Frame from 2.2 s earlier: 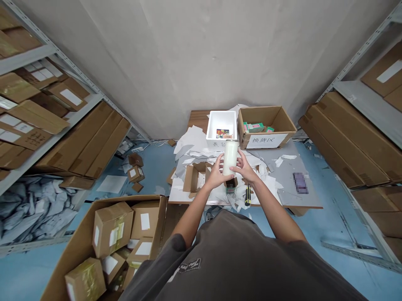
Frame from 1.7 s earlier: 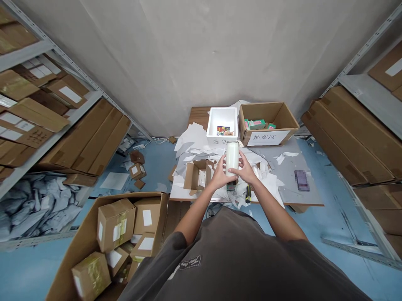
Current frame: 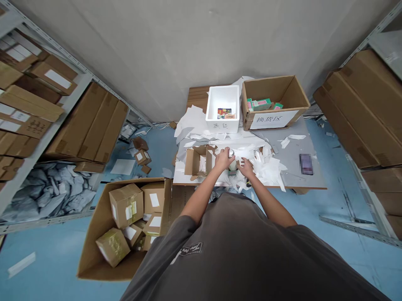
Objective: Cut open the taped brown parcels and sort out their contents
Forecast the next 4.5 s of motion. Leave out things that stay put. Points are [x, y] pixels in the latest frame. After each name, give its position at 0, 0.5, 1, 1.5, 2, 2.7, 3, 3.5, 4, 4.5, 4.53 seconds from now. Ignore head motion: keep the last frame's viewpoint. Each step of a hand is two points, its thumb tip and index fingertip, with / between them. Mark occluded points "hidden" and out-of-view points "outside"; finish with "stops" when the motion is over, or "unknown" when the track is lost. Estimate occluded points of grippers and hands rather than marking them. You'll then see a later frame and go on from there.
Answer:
green and pink product box: [233, 171] [234, 170] [230, 170] [229, 168] [230, 168] [227, 169] [228, 169] [229, 167] [230, 163] [221, 151] [221, 149]
left hand: [234, 157]/[230, 150] [237, 164]/[231, 157] [223, 163]/[223, 158] [227, 169]/[225, 162] [227, 170]/[224, 164] [229, 169]/[227, 163] [229, 171]/[227, 164] [226, 170]/[223, 162] [229, 170]/[226, 160] [222, 159]/[215, 149] [222, 157]/[215, 147]
right hand: [238, 166]/[239, 159] [236, 165]/[238, 168] [236, 165]/[237, 169] [234, 165]/[236, 168] [234, 166]/[237, 169] [231, 168]/[233, 166] [229, 162]/[231, 164] [229, 173]/[230, 159] [229, 167]/[230, 158] [222, 156]/[223, 145] [221, 154]/[223, 143]

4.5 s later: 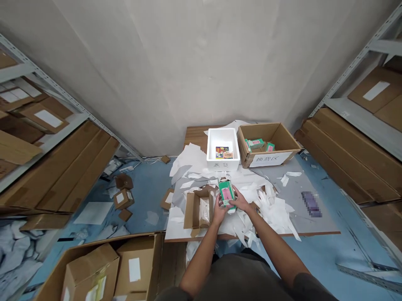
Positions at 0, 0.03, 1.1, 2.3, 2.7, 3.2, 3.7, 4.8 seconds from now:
green and pink product box: [226, 194] [226, 192] [255, 144] stops
opened small cardboard box: [199, 209] [199, 209] [199, 209] [208, 210] [217, 210] [304, 210] [401, 282] hidden
left hand: [230, 205]/[221, 192] [230, 203]/[220, 190] [249, 147]/[241, 142] [204, 238]/[204, 231] [208, 231]/[210, 230] [294, 232]/[295, 230] [376, 286]/[384, 262] outside
right hand: [230, 201]/[229, 187] [229, 199]/[229, 185] [261, 142]/[261, 137] [208, 225]/[211, 217] [220, 224]/[222, 213] [311, 244]/[312, 242] outside [171, 294]/[163, 277]

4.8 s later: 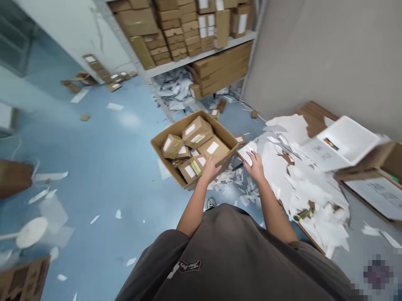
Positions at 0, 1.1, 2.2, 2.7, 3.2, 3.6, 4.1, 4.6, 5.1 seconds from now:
taped brown parcel with white labels: [197, 132] [196, 129] [201, 141] [205, 144] [207, 150] [247, 154] [294, 176] [293, 176] [292, 173]
left hand: [221, 166]/[220, 156] [207, 135]/[201, 126] [201, 146]/[190, 140] [206, 151]/[195, 141] [203, 164]/[194, 147] [240, 167]/[242, 146] [284, 170]/[301, 163] [286, 187]/[283, 168] [281, 187]/[301, 185]
right hand: [245, 163]/[246, 153] [208, 129]/[205, 119] [205, 137]/[201, 126] [210, 140]/[207, 129] [214, 153]/[214, 138] [259, 165]/[269, 151] [295, 195]/[305, 190] [294, 196]/[303, 187] [286, 189]/[303, 189]

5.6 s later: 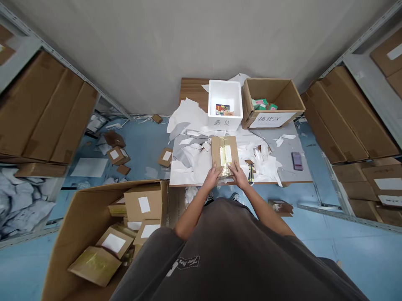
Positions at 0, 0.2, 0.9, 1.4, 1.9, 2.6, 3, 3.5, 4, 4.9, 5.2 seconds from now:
taped brown parcel with white labels: [225, 156] [227, 161] [227, 156] [229, 156] [230, 153] [231, 143] [231, 155] stops
yellow and black utility knife: [251, 173] [251, 173] [251, 173] [251, 173] [251, 173] [251, 173] [251, 173] [252, 174] [253, 170] [226, 146] [229, 153]
left hand: [220, 177]/[224, 167] [220, 163]/[222, 155] [226, 169]/[219, 152] [226, 162]/[220, 150] [222, 153]/[215, 145] [224, 152]/[218, 142] [223, 153]/[214, 141] [227, 168]/[219, 147] [228, 168]/[218, 147] [227, 168]/[222, 147] [226, 168]/[222, 148]
right hand: [231, 175]/[227, 165] [235, 162]/[231, 153] [235, 168]/[232, 155] [237, 153]/[238, 141] [237, 151]/[239, 141] [240, 150]/[241, 139] [234, 146]/[235, 134] [254, 168]/[254, 164] [252, 176]/[255, 172] [227, 151]/[228, 141] [229, 159]/[230, 152]

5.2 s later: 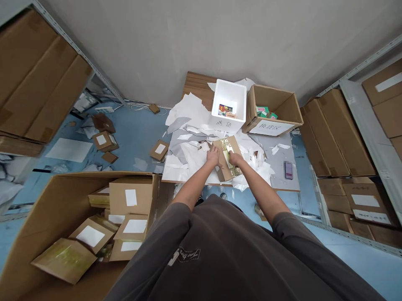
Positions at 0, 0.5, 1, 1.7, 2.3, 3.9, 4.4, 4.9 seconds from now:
yellow and black utility knife: [229, 155] [239, 175] [252, 164] [253, 170] [253, 174] [252, 170] [253, 172] [265, 174]
left hand: [224, 170]/[221, 149] [223, 169]/[222, 149] [226, 176]/[218, 155] [231, 182]/[236, 167] [232, 183]/[236, 167] [231, 182]/[237, 167] [232, 183]/[238, 170] [232, 178]/[235, 161]
right hand: [228, 161]/[229, 154] [239, 184]/[237, 176] [241, 169]/[252, 161] unknown

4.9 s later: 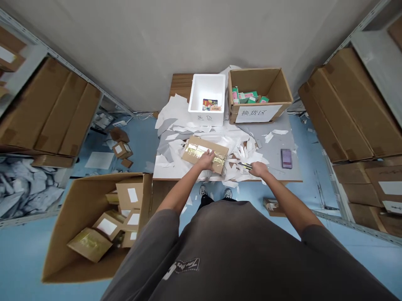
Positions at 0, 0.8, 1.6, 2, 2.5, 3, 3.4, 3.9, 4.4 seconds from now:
taped brown parcel with white labels: [205, 155] [207, 160] [208, 160] [206, 161] [195, 159] [197, 159] [205, 157] stops
yellow and black utility knife: [246, 166] [236, 166] [253, 165] [231, 166] [203, 134] [215, 162] [222, 142] [227, 162] [228, 162]
left hand: [212, 174]/[216, 157] [219, 163]/[217, 149] [218, 160]/[216, 149] [204, 161]/[203, 148] [193, 166]/[184, 160] [188, 170]/[197, 166] [211, 175]/[215, 158] [214, 177]/[215, 158] [214, 176]/[215, 156]
right hand: [250, 173]/[251, 171] [235, 169]/[235, 167] [247, 166]/[250, 165] [222, 167]/[231, 165] [199, 138]/[207, 136] [206, 165]/[214, 162] [216, 150]/[224, 143] [227, 162]/[229, 167] [227, 162]/[232, 165]

